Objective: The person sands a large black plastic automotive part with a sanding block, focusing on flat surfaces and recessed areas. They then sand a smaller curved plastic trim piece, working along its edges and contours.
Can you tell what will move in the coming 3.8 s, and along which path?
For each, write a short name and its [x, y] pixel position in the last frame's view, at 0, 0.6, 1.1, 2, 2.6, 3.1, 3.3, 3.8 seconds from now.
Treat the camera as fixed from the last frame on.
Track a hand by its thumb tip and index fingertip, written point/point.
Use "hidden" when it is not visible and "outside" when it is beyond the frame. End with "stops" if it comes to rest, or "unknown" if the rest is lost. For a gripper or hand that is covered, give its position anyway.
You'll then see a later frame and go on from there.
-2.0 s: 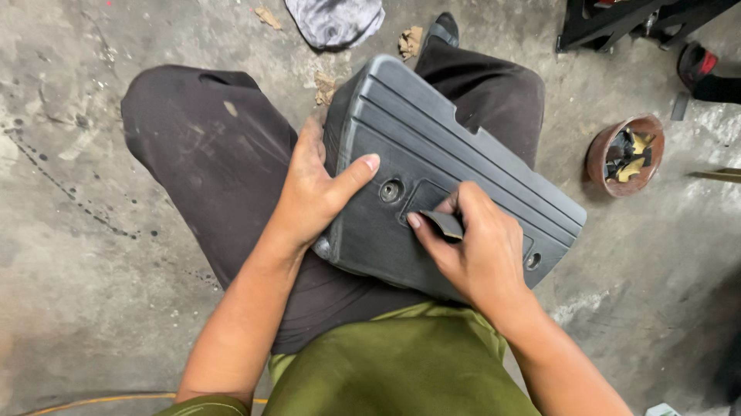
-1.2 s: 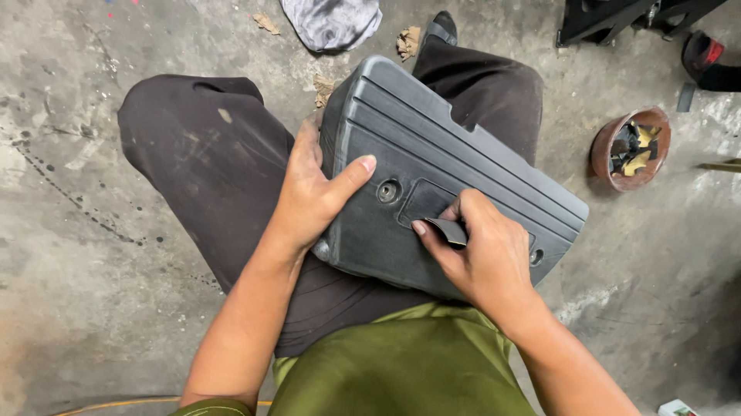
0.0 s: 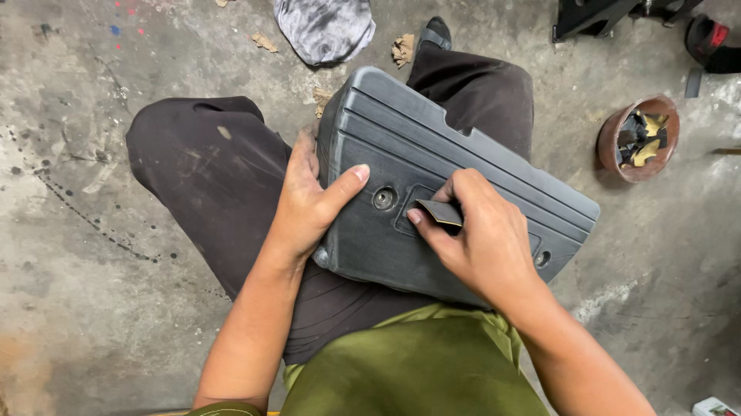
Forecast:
black plastic engine cover: [446, 196] [452, 198] [460, 173] [462, 230] [469, 227] [463, 227] stops
dark sandpaper sheet: [440, 214] [441, 221] [640, 269] [462, 265] [440, 269] [446, 270] [440, 272] [453, 277]
left hand: [368, 169]/[341, 115] [367, 175]/[342, 123] [381, 174]/[348, 110] [370, 228]/[332, 162] [371, 225]/[335, 159] [369, 223]/[334, 162] [369, 221]/[331, 160] [368, 221]/[330, 156]
right hand: [416, 216]/[452, 205] [425, 222]/[459, 207] [585, 259]/[587, 249] [466, 288]/[451, 241] [451, 304]/[429, 244] [457, 286]/[432, 246] stops

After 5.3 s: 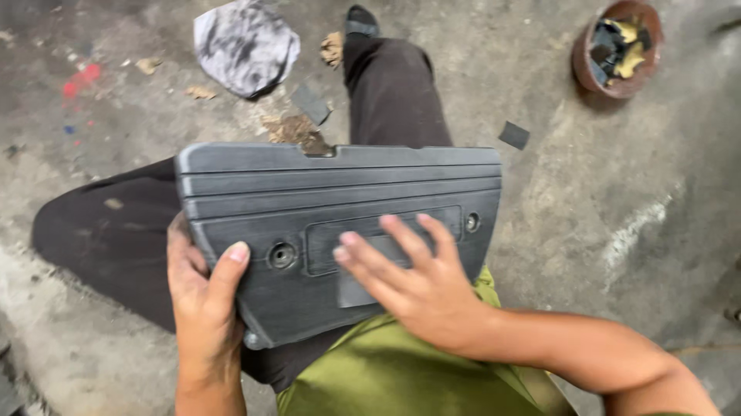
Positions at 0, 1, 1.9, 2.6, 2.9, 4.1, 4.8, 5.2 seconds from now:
black plastic engine cover: [353, 229] [370, 242] [360, 231] [347, 222] [345, 249] [347, 269] [348, 265] [344, 258]
dark sandpaper sheet: [368, 277] [605, 241] [538, 282] [480, 251] hidden hidden hidden hidden
left hand: [242, 248]/[208, 201] [209, 294]/[180, 223] [198, 268]/[178, 205] [201, 259]/[182, 185] [192, 316]/[147, 253] [204, 372]/[119, 309] [218, 380]/[142, 314] [233, 366]/[168, 294]
right hand: [370, 287]/[334, 256] [590, 256]/[553, 228] [546, 276]/[517, 249] [483, 262]/[470, 251] [468, 277]/[461, 265] [469, 272]/[465, 270] stops

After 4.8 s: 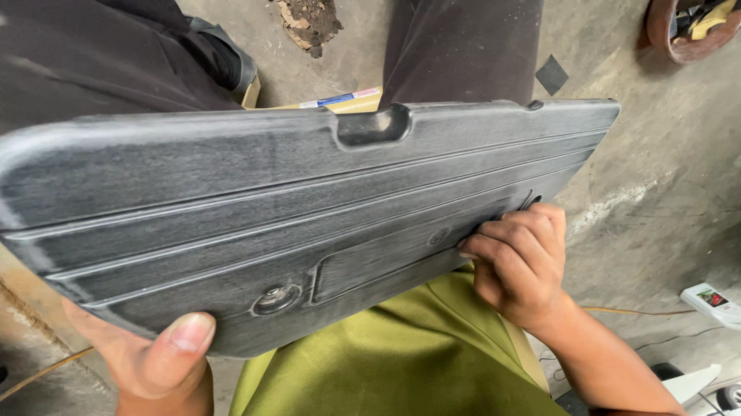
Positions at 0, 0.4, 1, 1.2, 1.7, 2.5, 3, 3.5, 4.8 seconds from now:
black plastic engine cover: [353, 214] [355, 212] [358, 210] [355, 207] [355, 198] [355, 199] [352, 191] [343, 199] outside
left hand: [194, 320]/[99, 225] [213, 314]/[134, 210] [216, 308]/[124, 196] [223, 305]/[113, 181] [256, 296]/[160, 173] [239, 283]/[161, 165] [229, 278]/[153, 173] [163, 276]/[101, 178] outside
right hand: [480, 248]/[470, 242] [479, 245]/[471, 241] [473, 252]/[461, 244] [466, 254]/[452, 243] [443, 254]/[428, 249] [417, 262]/[407, 251] [425, 246]/[431, 246] [406, 269]/[386, 257] unknown

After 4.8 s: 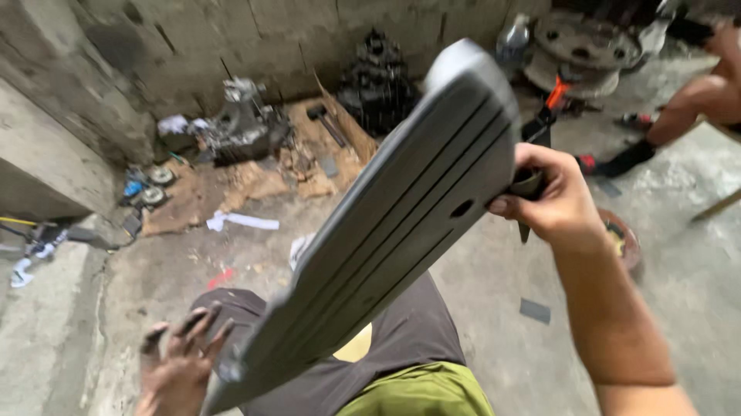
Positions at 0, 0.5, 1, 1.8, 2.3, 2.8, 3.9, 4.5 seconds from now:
black plastic engine cover: [376, 237] [318, 285] [284, 322] [267, 313] [269, 326] [284, 345] [273, 335] [278, 338]
dark sandpaper sheet: [527, 194] [306, 154] [350, 285] [302, 326] [296, 338] hidden hidden hidden
left hand: [188, 334]/[210, 294] [331, 230]/[346, 213] [249, 274]/[263, 255] [140, 346]/[234, 299] [179, 333]/[221, 324] [184, 357]/[234, 326] [189, 321]/[248, 307] [205, 319]/[254, 302]
right hand: [491, 203]/[498, 185] [289, 185]/[282, 166] [350, 289]/[338, 268] [308, 332]/[302, 317] [308, 338]/[293, 329] [303, 344]/[284, 331] [301, 324]/[289, 317] [300, 320]/[291, 316]

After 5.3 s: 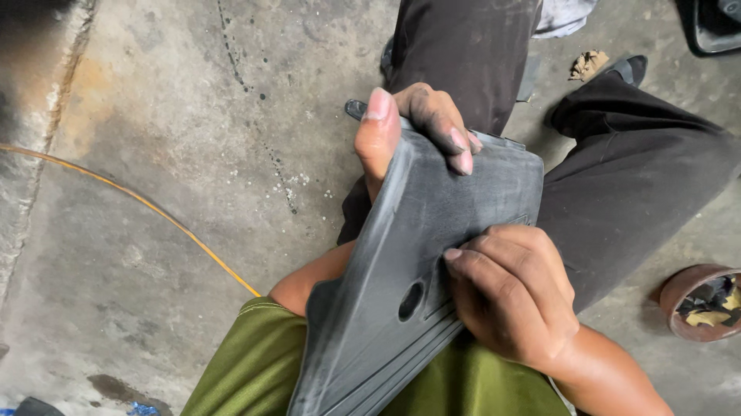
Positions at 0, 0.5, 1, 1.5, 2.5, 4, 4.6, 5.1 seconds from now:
black plastic engine cover: [434, 260] [428, 251] [419, 248] [414, 251] [410, 248] [372, 235] [357, 230] [350, 231]
left hand: [372, 91]/[443, 153] [344, 88]/[421, 145] [281, 110]/[373, 151] [264, 96]/[364, 154] [255, 99]/[363, 156] [211, 80]/[318, 149] [231, 88]/[316, 134] [254, 95]/[328, 112]
right hand: [463, 246]/[470, 249] [448, 236]/[462, 236] [457, 237]/[465, 227] [466, 252]/[470, 233] [458, 257]/[463, 248] [489, 241]/[493, 231] [503, 234]/[509, 227] [556, 248]/[569, 246]

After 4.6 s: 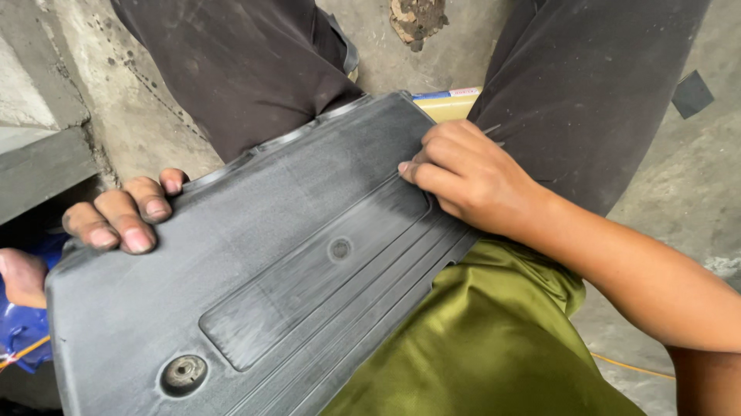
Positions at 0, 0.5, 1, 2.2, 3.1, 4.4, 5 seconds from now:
black plastic engine cover: [272, 266] [272, 267] [293, 254] [436, 264] [413, 280] [398, 283] [374, 287]
dark sandpaper sheet: hidden [508, 167] [553, 183] [411, 343] hidden hidden [711, 313]
left hand: [34, 246]/[128, 232] [67, 231]/[136, 199] [112, 278]/[150, 223] [315, 242]/[331, 236] [309, 269]/[341, 253] [293, 285]/[322, 268] [255, 314]/[294, 200]
right hand: [415, 185]/[409, 177] [485, 165]/[493, 156] [524, 168]/[535, 124] [436, 340]/[394, 333] [436, 324]/[400, 321] [493, 312]/[451, 298] outside

